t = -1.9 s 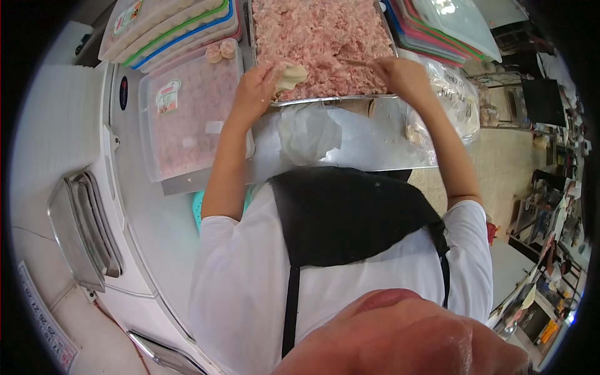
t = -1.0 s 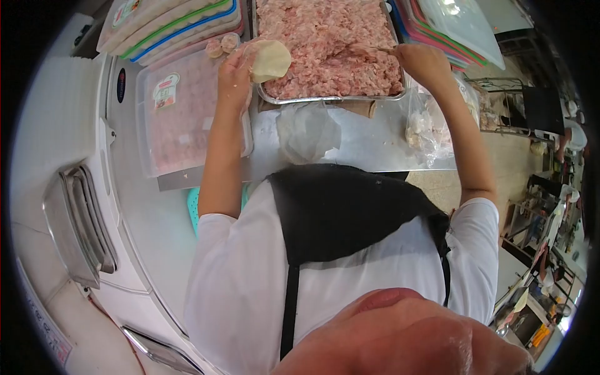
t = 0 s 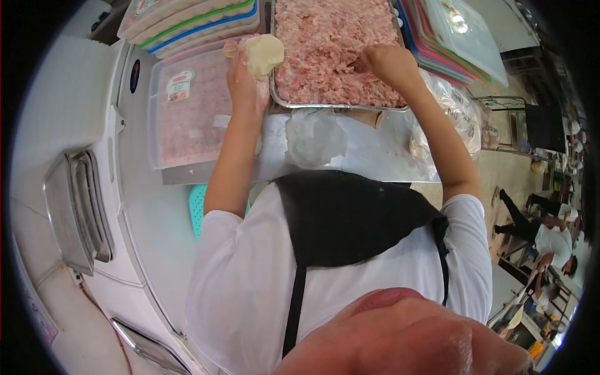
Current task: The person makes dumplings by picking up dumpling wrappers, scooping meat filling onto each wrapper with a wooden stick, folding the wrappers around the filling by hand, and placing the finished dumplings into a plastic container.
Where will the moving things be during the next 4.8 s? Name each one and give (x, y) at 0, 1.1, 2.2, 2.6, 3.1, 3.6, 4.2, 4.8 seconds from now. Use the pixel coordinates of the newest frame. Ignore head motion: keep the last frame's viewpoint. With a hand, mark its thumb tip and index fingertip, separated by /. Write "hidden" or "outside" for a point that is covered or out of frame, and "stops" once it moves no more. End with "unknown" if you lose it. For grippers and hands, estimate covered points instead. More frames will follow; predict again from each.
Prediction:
wooden stick: (360, 62) (357, 53) (370, 64) (373, 70) (367, 83) (361, 45) (356, 47) (360, 58)
dumpling wrapper: (263, 53) (264, 52) (274, 68) (278, 67) (284, 57) (330, 35) (313, 40) (335, 49)
left hand: (244, 48)/(248, 36) (253, 48)/(256, 42) (263, 66)/(267, 58) (268, 63)/(272, 57) (276, 53)/(279, 46) (307, 17)/(330, 15) (286, 16)/(315, 16) (345, 61)/(345, 39)
right hand: (368, 57)/(376, 57) (362, 49)/(370, 51) (378, 65)/(381, 64) (388, 71)/(393, 73) (376, 88)/(382, 91) (370, 54)/(371, 64) (392, 69)/(390, 58) (394, 85)/(386, 77)

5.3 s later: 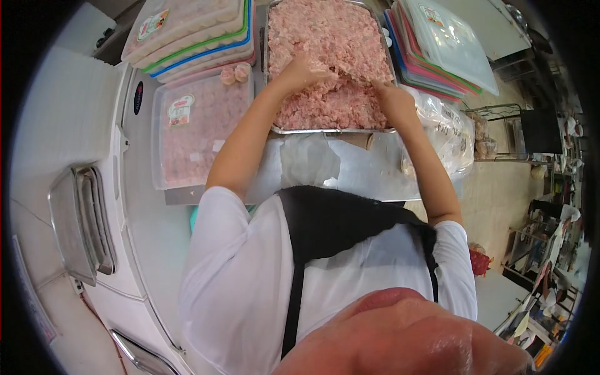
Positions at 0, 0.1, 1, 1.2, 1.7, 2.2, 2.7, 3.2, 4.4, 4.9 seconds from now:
wooden stick: (359, 81) (365, 86) (359, 76) (374, 74) (347, 84) (348, 74) (342, 76) (371, 67) (366, 92) (384, 99)
dumpling wrapper: (320, 69) (321, 64) (312, 65) (318, 76) (316, 75) (315, 69) (280, 71) (212, 83) (214, 78) (214, 78)
clear plastic wrap sheet: (310, 160) (310, 160) (310, 160) (310, 160) (310, 160) (310, 160) (310, 160) (310, 160) (303, 151) (387, 150)
left hand: (333, 77)/(325, 64) (332, 78)/(321, 57) (302, 53)/(317, 52) (326, 82)/(327, 63) (323, 87)/(315, 66) (326, 84)/(318, 58) (290, 82)/(280, 62) (215, 87)/(196, 67) (314, 165)/(314, 154) (385, 150)/(392, 137)
right hand: (380, 96)/(374, 82) (389, 95)/(383, 84) (385, 97)/(381, 80) (401, 94)/(397, 88) (379, 101)/(372, 86) (382, 95)/(376, 79) (377, 95)/(370, 79) (388, 85)/(383, 74) (378, 98)/(381, 95) (399, 126)/(383, 122)

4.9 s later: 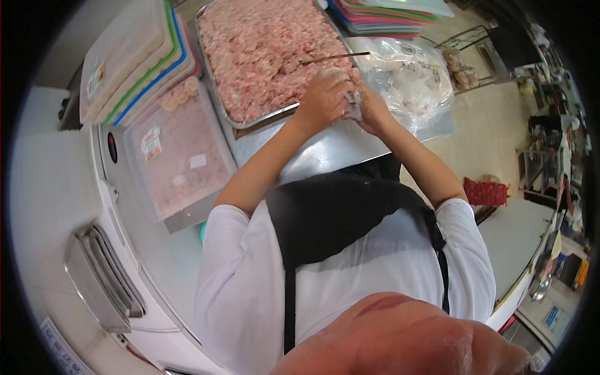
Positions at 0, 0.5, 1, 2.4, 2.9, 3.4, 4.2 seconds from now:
clear plastic wrap sheet: (352, 104) (394, 88) hidden hidden hidden hidden hidden
clear plastic wrap sheet: hidden hidden hidden (300, 136) (295, 134) (301, 131) (314, 131)
left hand: (349, 105)/(351, 89) (315, 90)/(319, 72) (288, 88)/(287, 74) (303, 164)/(283, 127) (303, 158)/(287, 124) (292, 140)/(285, 136) (304, 149)/(296, 130)
right hand: (355, 76)/(339, 78) (400, 89)/(398, 87) (428, 86)/(433, 63) (321, 136)/(306, 114) (301, 136)/(292, 118) (310, 131)/(306, 117) (330, 142)/(318, 107)

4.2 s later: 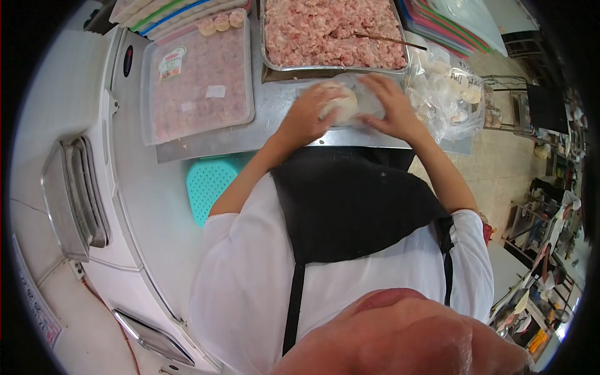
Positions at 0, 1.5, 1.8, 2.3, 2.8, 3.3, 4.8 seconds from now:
wooden stick: (390, 40) (374, 39) (361, 53) (382, 26) (373, 26) (363, 49) (346, 8)
dumpling wrapper: hidden (341, 101) (342, 100) (326, 66) (278, 36) (307, 44) outside
clear plastic wrap sheet: (349, 99) (337, 109) stops
left hand: (338, 109)/(338, 88) (347, 106)/(344, 97) (345, 100)/(343, 98) (317, 64)/(317, 60) (269, 31)/(273, 26) (299, 41)/(303, 35) (323, 14)/outside
right hand: (364, 113)/(366, 75) (398, 47)/(395, 43) (395, 65)/(391, 56) (408, 28)/(410, 30) (391, 29)/(394, 31) (375, 55)/(380, 57) (384, 35)/(382, 35)

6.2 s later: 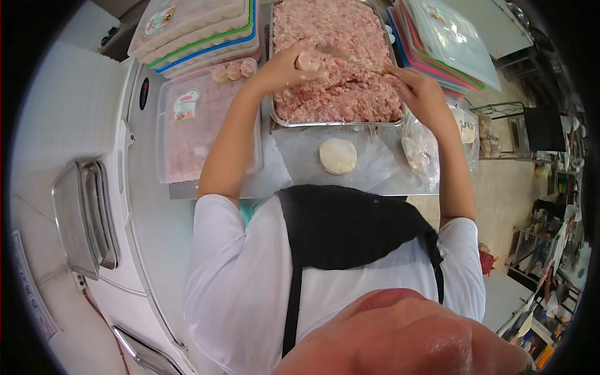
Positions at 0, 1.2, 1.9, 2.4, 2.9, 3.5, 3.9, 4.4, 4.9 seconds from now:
wooden stick: (354, 61) (381, 68) (370, 81) (375, 89) (363, 101) (357, 82) (359, 67) (339, 66) (360, 53)
dumpling wrapper: (308, 62) (209, 77) stops
dumpling wrapper: hidden hidden (341, 156) (307, 117) (266, 85) (270, 71) (303, 57) (303, 58) (313, 67)
left hand: (320, 73)/(311, 45) (215, 85)/(201, 61) (341, 163)/(343, 156) (300, 106)/(303, 98) (261, 78)/(263, 70) (259, 66)/(264, 60) (291, 52)/(300, 48) (272, 41)/(300, 31) (309, 50)/(320, 40)
right hand: (391, 83)/(385, 69) (410, 71)/(417, 71) (392, 82)/(396, 85) (385, 91)/(386, 93) (368, 103)/(375, 108) (360, 82)/(368, 82) (371, 72)/(369, 78) (367, 85)/(364, 72) (390, 84)/(389, 79)

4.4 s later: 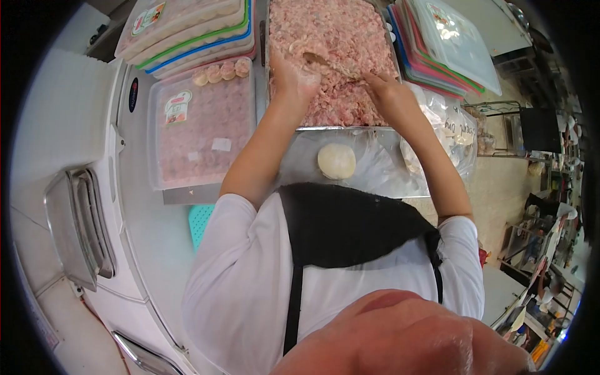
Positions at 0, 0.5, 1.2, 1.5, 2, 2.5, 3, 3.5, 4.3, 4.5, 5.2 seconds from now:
wooden stick: (341, 69) (366, 58) (353, 73) (359, 59) (353, 76) (349, 73) (382, 67) (363, 64) (376, 95) (370, 84) (368, 88)
dumpling wrapper: (305, 61) (317, 72) (321, 55) (319, 52) (329, 63) (315, 63) (186, 92) (188, 83) stops
dumpling wrapper: hidden hidden hidden hidden hidden hidden hidden hidden (342, 162) (338, 162) (323, 132)
left hand: (270, 41)/(300, 30) (313, 54)/(323, 42) (331, 74)/(322, 47) (328, 68)/(316, 46) (343, 80)/(338, 47) (331, 83)/(321, 51) (195, 96)/(183, 83) (194, 86)/(174, 65) (343, 168)/(344, 160) (343, 165)/(341, 159) (318, 123)/(325, 114)
right hand: (370, 90)/(367, 76) (396, 93)/(395, 87) (385, 96)/(377, 87) (385, 86)/(380, 71) (388, 98)/(381, 92) (392, 99)/(388, 86) (405, 91)/(402, 84) (391, 79)/(389, 77) (392, 99)/(395, 101) (385, 84)/(389, 84) (384, 87)/(389, 93)

